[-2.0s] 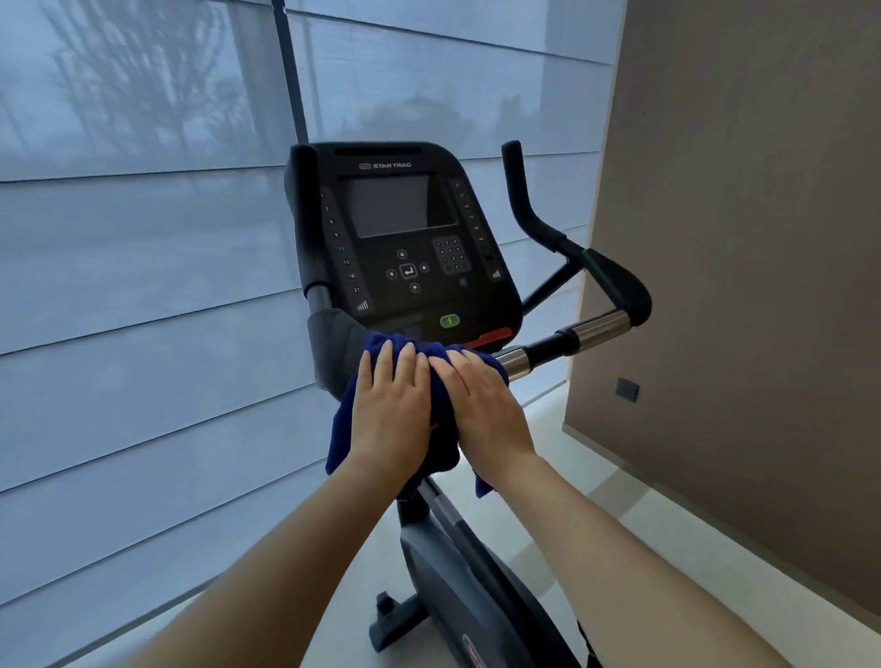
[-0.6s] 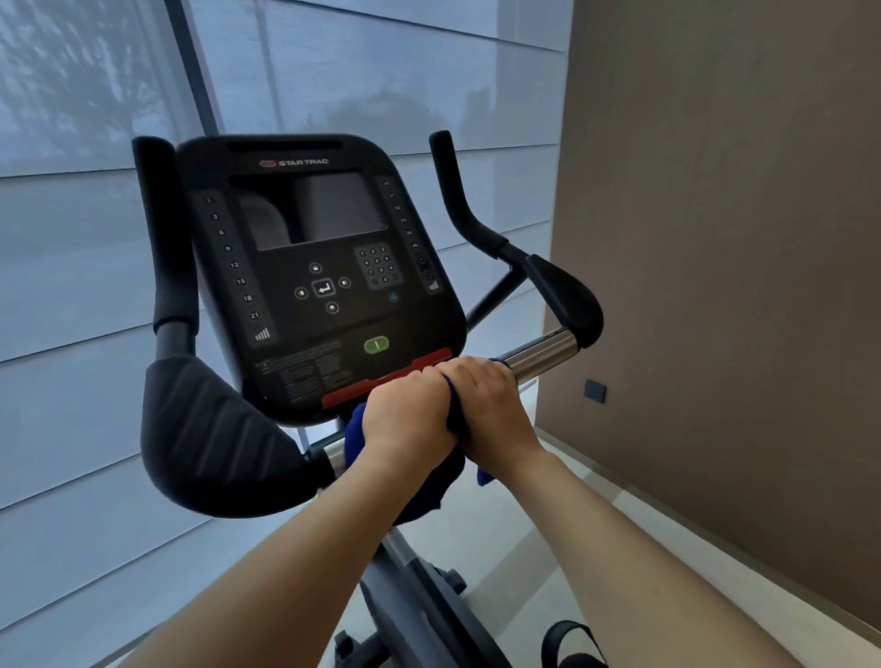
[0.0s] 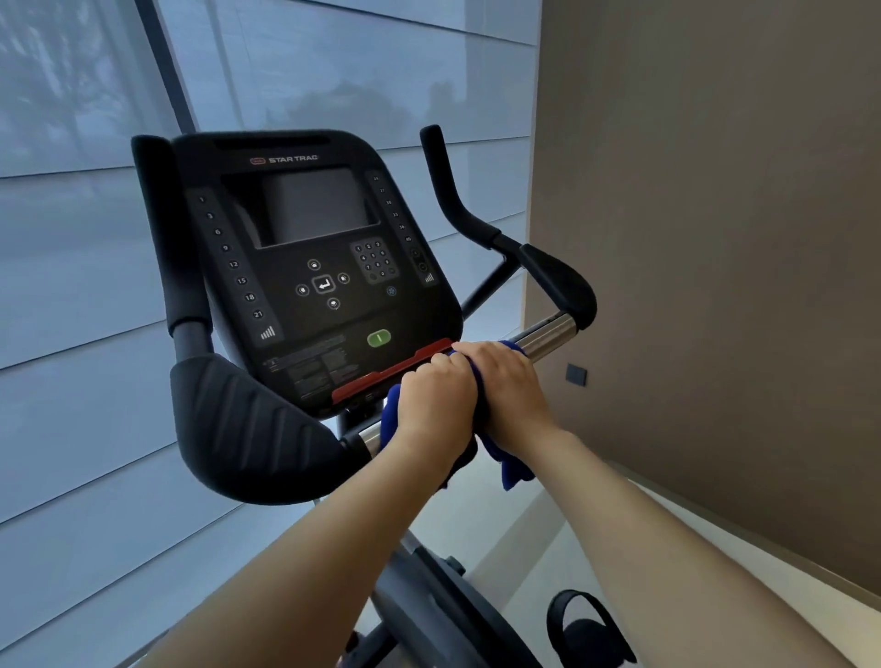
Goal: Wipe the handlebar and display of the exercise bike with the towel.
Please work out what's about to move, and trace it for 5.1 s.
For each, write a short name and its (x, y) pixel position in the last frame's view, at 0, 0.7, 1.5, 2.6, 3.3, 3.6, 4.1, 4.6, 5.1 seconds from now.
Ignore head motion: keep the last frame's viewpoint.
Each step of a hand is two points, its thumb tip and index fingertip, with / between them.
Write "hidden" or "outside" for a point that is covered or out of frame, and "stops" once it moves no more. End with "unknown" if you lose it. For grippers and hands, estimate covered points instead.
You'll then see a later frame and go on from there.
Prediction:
blue towel: (476, 410) (450, 419) (472, 411) (459, 401) (478, 423) (499, 411) (546, 366) (522, 362) (521, 359)
left hand: (460, 389)/(453, 356) (432, 405)/(419, 384) (459, 394)/(443, 380) (473, 391)/(443, 386) (462, 415)/(448, 382) (466, 405)/(460, 356) (533, 362)/(507, 316) (513, 356)/(504, 350) (515, 361)/(506, 351)
right hand: (450, 390)/(454, 347) (434, 416)/(438, 368) (463, 389)/(455, 366) (455, 384)/(456, 363) (480, 412)/(459, 360) (517, 378)/(486, 358) (565, 384)/(541, 323) (529, 361)/(525, 337) (522, 350)/(521, 326)

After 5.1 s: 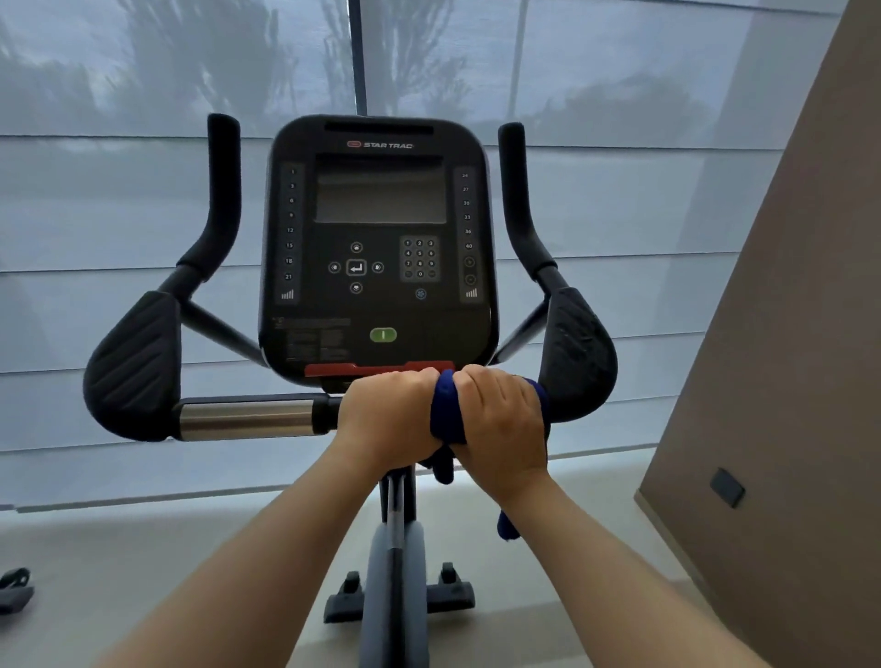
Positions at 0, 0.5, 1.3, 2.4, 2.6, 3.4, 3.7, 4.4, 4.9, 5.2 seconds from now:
blue towel: (446, 417) (447, 422) (572, 399) (580, 410) (580, 417) (631, 398) (612, 349) (581, 362) (606, 370) (593, 358)
left hand: (443, 416)/(432, 400) (436, 412)/(434, 400) (518, 353)/(523, 318) (559, 377)/(538, 382) (558, 386)/(554, 387) (581, 384)/(584, 352) (612, 362)/(590, 316) (575, 337)/(555, 309) (611, 383)/(589, 350) (597, 363)/(580, 326)
right hand: (454, 408)/(460, 380) (456, 419)/(462, 392) (589, 339)/(574, 313) (592, 372)/(566, 330) (589, 372)/(565, 332) (640, 335)/(622, 325) (630, 286)/(611, 280) (579, 316)/(562, 285) (624, 352)/(606, 333) (607, 335)/(587, 314)

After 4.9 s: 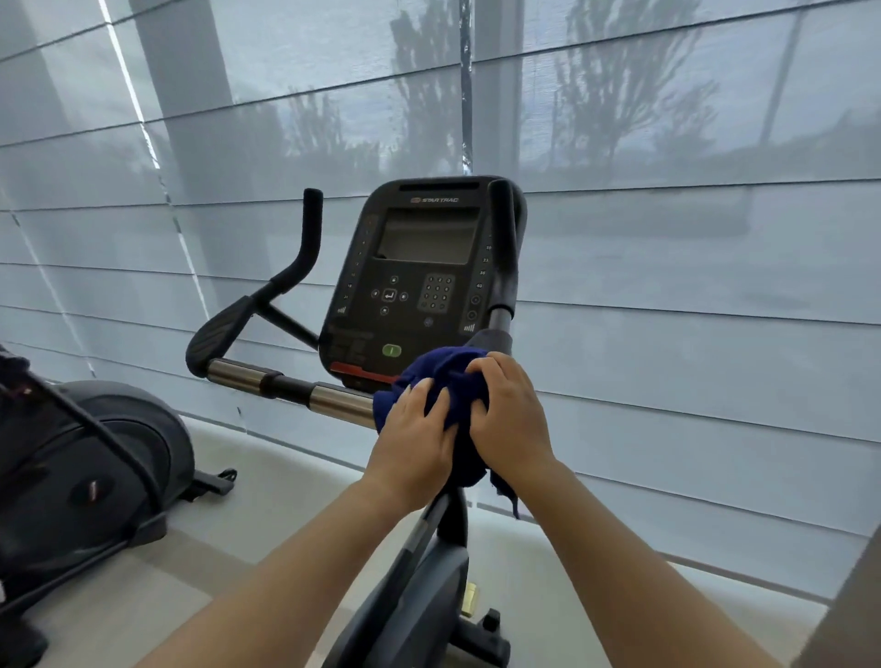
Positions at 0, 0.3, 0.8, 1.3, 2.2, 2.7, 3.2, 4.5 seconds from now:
blue towel: (458, 404) (461, 392) (468, 385) (459, 398) (433, 426) (438, 420) (483, 379) (500, 218)
left hand: (453, 415)/(456, 384) (455, 396)/(463, 362) (463, 363)/(468, 339) (450, 390)/(460, 369) (432, 456)/(418, 370) (429, 440)/(427, 370) (466, 351)/(475, 319) (486, 223)/(494, 176)
right hand: (480, 392)/(468, 370) (478, 375)/(468, 352) (478, 339)/(461, 319) (476, 362)/(460, 344) (437, 449)/(426, 373) (446, 435)/(432, 383) (506, 350)/(485, 325) (512, 212)/(503, 185)

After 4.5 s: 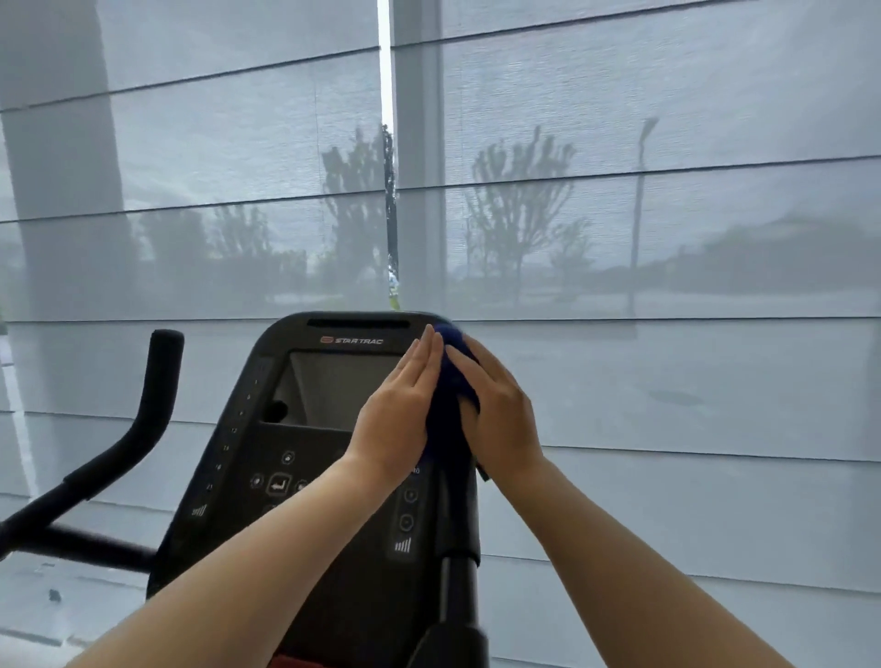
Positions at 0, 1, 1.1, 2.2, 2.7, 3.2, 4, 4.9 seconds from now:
blue towel: (446, 390) (453, 531) (447, 556) outside outside (466, 443) (467, 397) (466, 372)
left hand: (426, 394)/(435, 331) (416, 506)/(459, 458) (415, 509)/(465, 472) outside outside/(401, 648) (448, 442)/(464, 388) (460, 432)/(468, 361) (451, 402)/(459, 329)
right hand: (464, 382)/(448, 343) (480, 498)/(453, 478) (477, 501)/(449, 482) outside outside/(389, 635) (484, 444)/(469, 410) (480, 415)/(451, 381) (478, 397)/(474, 351)

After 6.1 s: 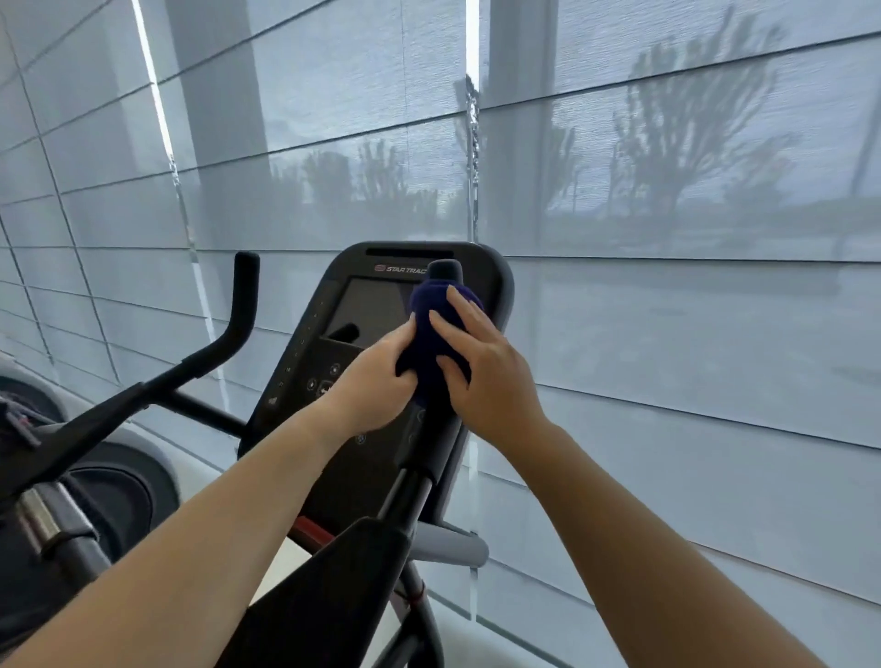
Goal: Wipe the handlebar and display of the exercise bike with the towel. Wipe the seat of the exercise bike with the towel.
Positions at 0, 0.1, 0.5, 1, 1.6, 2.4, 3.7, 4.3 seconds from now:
blue towel: (429, 342) (429, 353) (399, 461) (314, 602) outside outside hidden hidden
left hand: (416, 369)/(434, 307) (413, 380)/(435, 325) (377, 453)/(399, 461) (285, 576)/(343, 544) outside/(237, 649) outside/(237, 619) unknown
right hand: (447, 354)/(433, 310) (447, 368)/(432, 327) (417, 451)/(406, 419) (337, 559)/(320, 537) outside/(218, 644) outside/(219, 613) unknown

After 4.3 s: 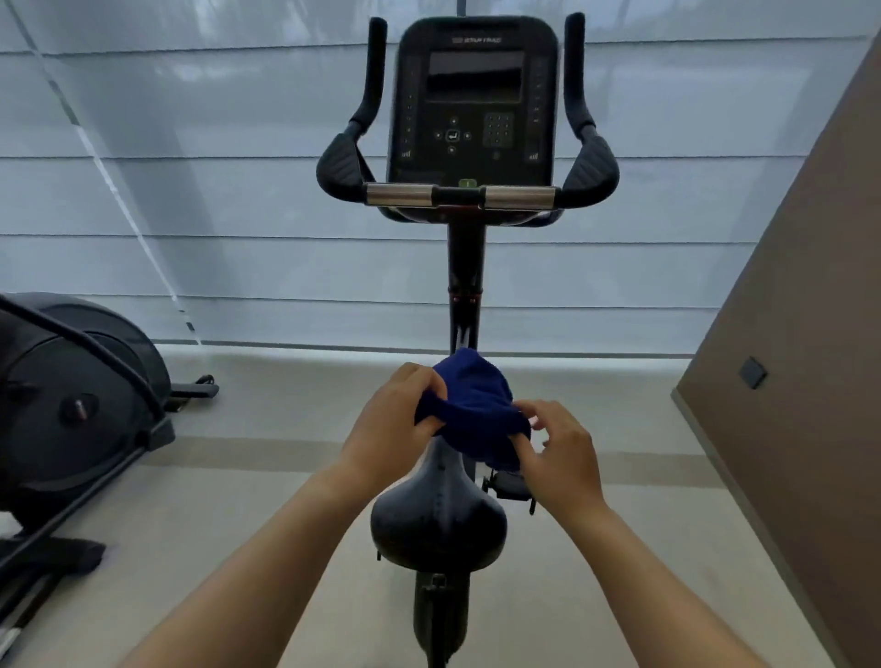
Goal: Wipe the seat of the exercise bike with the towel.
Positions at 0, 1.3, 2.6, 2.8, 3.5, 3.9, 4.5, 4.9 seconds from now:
blue towel: (475, 409) (451, 447) (464, 486) (469, 493) (448, 501) (460, 516) (439, 502) (436, 486)
left hand: (439, 414)/(444, 403) (445, 450)/(467, 439) (446, 489)/(482, 483) (458, 490)/(491, 492) (427, 493)/(450, 515) (454, 513)/(474, 535) (422, 498)/(460, 493) (432, 467)/(467, 452)
right hand: (510, 431)/(507, 408) (460, 440)/(472, 421) (460, 482)/(498, 507) (472, 485)/(505, 511) (431, 505)/(460, 530) (461, 519)/(495, 537) (451, 524)/(478, 502) (448, 472)/(493, 497)

